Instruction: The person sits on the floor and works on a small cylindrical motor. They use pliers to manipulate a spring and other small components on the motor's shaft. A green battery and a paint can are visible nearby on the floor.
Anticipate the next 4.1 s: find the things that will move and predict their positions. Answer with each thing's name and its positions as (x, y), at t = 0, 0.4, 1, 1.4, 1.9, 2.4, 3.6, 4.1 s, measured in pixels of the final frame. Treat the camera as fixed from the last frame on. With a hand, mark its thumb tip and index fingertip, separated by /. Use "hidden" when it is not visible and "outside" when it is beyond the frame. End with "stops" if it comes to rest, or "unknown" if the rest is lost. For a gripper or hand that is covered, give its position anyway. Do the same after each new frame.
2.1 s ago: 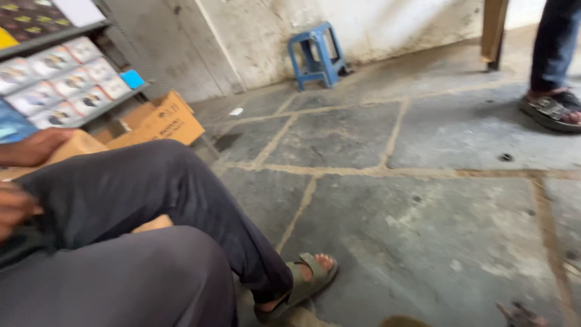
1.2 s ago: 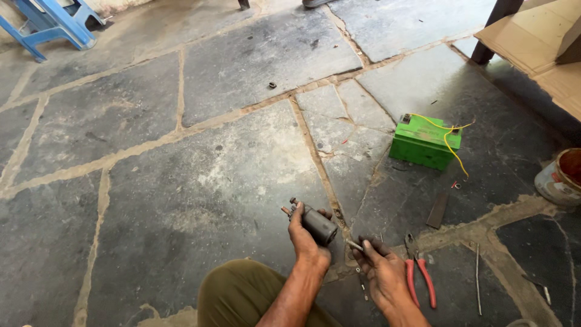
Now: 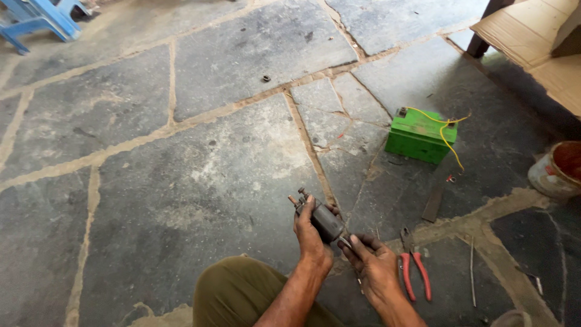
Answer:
dark cylindrical motor: (323, 219) (320, 218) (341, 229) (340, 227) (353, 224) (348, 214) (350, 232) (344, 227)
small metal coil spring: (346, 243) (339, 238) (345, 233) (341, 230) (357, 224) (356, 216) hidden hidden
left hand: (309, 200)/(315, 202) (300, 197)/(320, 203) (326, 205)/(322, 207) (333, 204)/(337, 208) (346, 215)/(347, 203) (354, 216)/(341, 197) (362, 251)/(309, 202) (358, 241)/(305, 195)
right hand: (354, 239)/(353, 237) (349, 244)/(346, 236) (373, 239)/(369, 231) (380, 226)/(376, 223) (360, 231)/(364, 215) (377, 237)/(372, 217) (379, 255)/(372, 243) (376, 252)/(372, 248)

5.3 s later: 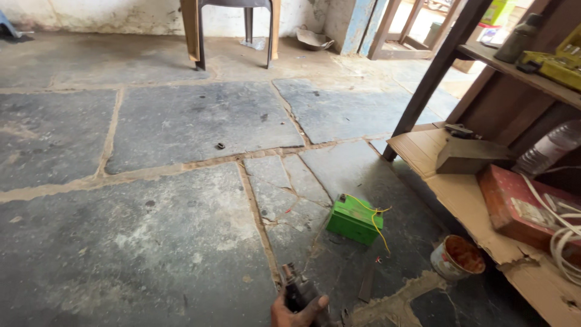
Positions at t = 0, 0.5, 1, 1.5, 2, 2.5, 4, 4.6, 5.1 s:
dark cylindrical motor: (302, 295) (307, 292) (296, 300) (285, 292) (286, 297) (290, 298) (294, 299) (306, 300) (314, 300)
small metal coil spring: hidden hidden hidden outside (307, 321) (303, 322) (303, 321) (311, 311) (317, 303)
left hand: (322, 299)/(303, 280) (321, 287)/(307, 279) (303, 287)/(295, 284) (281, 273)/(283, 275) (278, 275)/(290, 281) (283, 275)/(291, 281) (293, 278)/(274, 266) (307, 300)/(292, 275) (317, 301)/(297, 278)

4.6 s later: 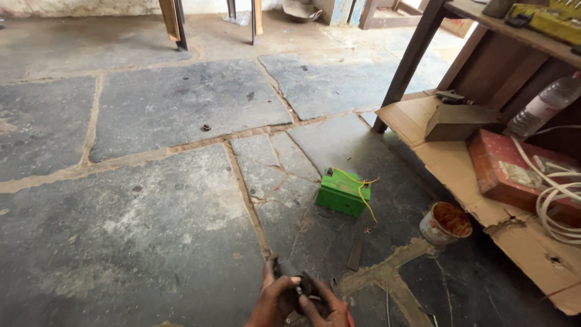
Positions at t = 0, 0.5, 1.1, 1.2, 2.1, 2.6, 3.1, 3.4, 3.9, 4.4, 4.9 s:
dark cylindrical motor: (292, 280) (298, 280) (303, 275) (302, 274) (299, 278) (284, 264) (286, 270) (283, 270) (312, 286) (331, 307) (318, 298)
small metal coil spring: (296, 290) (302, 282) (309, 285) (310, 286) (302, 288) (297, 289) hidden hidden hidden hidden hidden
left hand: (292, 280)/(278, 256) (299, 281)/(282, 259) (302, 287)/(288, 254) (304, 289)/(286, 249) (309, 279)/(294, 247) (280, 256)/(278, 246) (280, 253)/(283, 242) (271, 249)/(281, 244) (324, 298)/(319, 271) (329, 301)/(327, 292) (303, 281)/(310, 287)
right hand: (303, 300)/(307, 276) (311, 292)/(314, 272) (317, 290)/(318, 272) (317, 290)/(317, 271) (310, 299)/(306, 282) (303, 297)/(302, 289) (298, 299)/(298, 292) (299, 300)/(299, 292) (334, 285)/(312, 279) (342, 283)/(324, 294) (327, 286)/(315, 281)

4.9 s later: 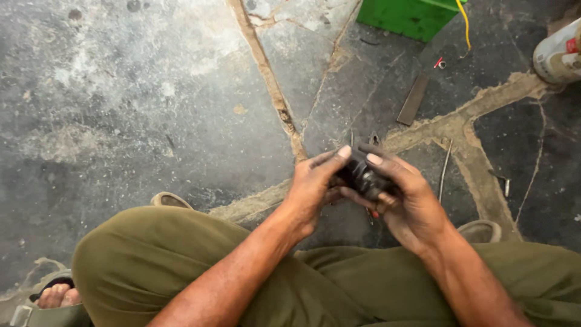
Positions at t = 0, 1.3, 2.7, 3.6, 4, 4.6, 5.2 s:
dark cylindrical motor: (365, 175) (423, 158) (407, 161) (354, 170) (314, 150) (313, 151) (282, 137)
small metal coil spring: hidden (378, 175) (367, 178) hidden hidden hidden (322, 180)
left hand: (342, 153)/(352, 158) (357, 177)/(374, 168) (368, 179)/(367, 176) (342, 150)/(372, 177) (283, 128)/(333, 145) (274, 132)/(337, 143) (238, 126)/(295, 127)
right hand: (380, 162)/(361, 152) (477, 129)/(444, 133) (467, 132)/(431, 134) (403, 158)/(376, 135) (383, 156)/(367, 151) (337, 184)/(341, 161) (321, 196)/(328, 199)

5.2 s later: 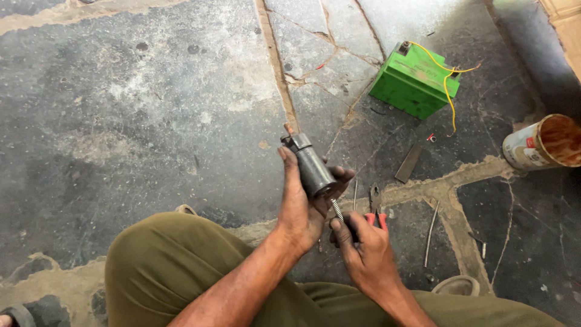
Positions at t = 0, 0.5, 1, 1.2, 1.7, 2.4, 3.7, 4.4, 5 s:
dark cylindrical motor: (310, 167) (321, 168) (320, 166) (305, 170) (304, 175) (293, 165) (311, 165) (298, 165) (289, 168)
small metal coil spring: (337, 210) (339, 208) (352, 199) (336, 225) (338, 233) stops
red-handled pliers: (376, 214) (376, 214) (376, 214) (376, 214) (377, 222) (373, 215) (336, 243) (324, 240) (327, 238)
left hand: (277, 152)/(321, 161) (287, 154)/(332, 163) (296, 152)/(326, 162) (286, 149)/(314, 161) (273, 150)/(306, 160) (269, 142)/(295, 152) (307, 143)/(305, 144) (296, 135)/(287, 141) (291, 136)/(272, 144)
right hand: (335, 223)/(339, 227) (337, 222)/(340, 222) (350, 215)/(342, 209) (340, 233)/(347, 230) (365, 241)/(388, 207) (361, 222)/(353, 215) (330, 240)/(317, 241) (322, 250)/(326, 242) (341, 256)/(340, 207)

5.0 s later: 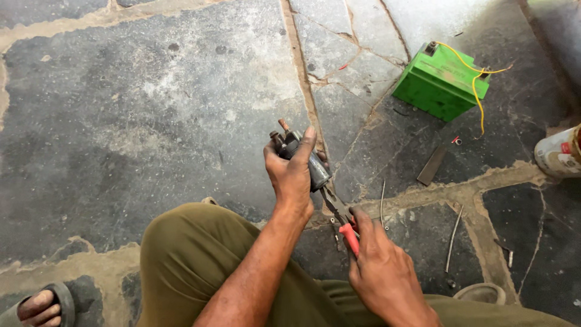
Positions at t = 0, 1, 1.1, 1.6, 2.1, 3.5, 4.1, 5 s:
dark cylindrical motor: (308, 163) (309, 166) (310, 167) (316, 172) (316, 173) (323, 175) (327, 178) (335, 176)
small metal coil spring: (353, 231) (353, 231) (353, 231) (354, 225) (341, 204) (348, 206) (344, 203) (350, 202)
red-handled pliers: (345, 227) (405, 217) stops
left hand: (311, 132)/(292, 139) (296, 131)/(293, 136) (296, 132)/(295, 138) (300, 138)/(300, 144) (301, 139)/(301, 147) (311, 142)/(312, 150) (313, 142)/(313, 149) (324, 144)/(321, 149)
right hand: (356, 251)/(357, 203) (395, 233)/(415, 210) (390, 233)/(403, 206) (362, 233)/(366, 222) (351, 215)/(356, 208) (349, 218)/(356, 201) (346, 217)/(353, 202) (356, 209)/(364, 198)

